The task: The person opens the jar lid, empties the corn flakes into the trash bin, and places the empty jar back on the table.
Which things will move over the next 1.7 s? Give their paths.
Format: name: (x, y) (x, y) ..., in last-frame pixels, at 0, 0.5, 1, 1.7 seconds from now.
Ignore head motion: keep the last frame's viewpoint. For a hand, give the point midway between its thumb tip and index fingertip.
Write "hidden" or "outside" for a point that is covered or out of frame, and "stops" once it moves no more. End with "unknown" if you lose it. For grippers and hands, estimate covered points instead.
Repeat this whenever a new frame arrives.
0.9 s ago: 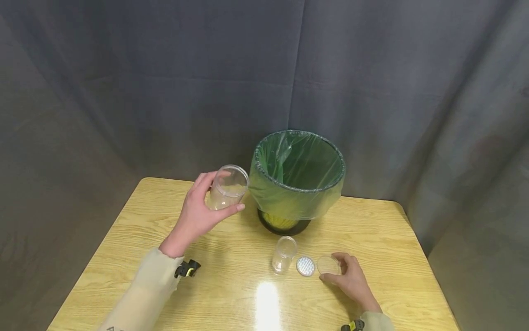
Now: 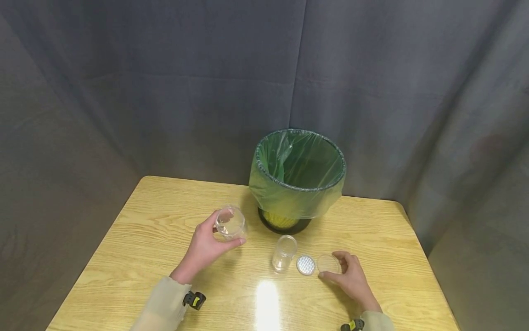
clear plastic jar: (230, 224) (242, 236) (250, 245) (253, 247)
left hand: (241, 222) (252, 233) (256, 241) (258, 243)

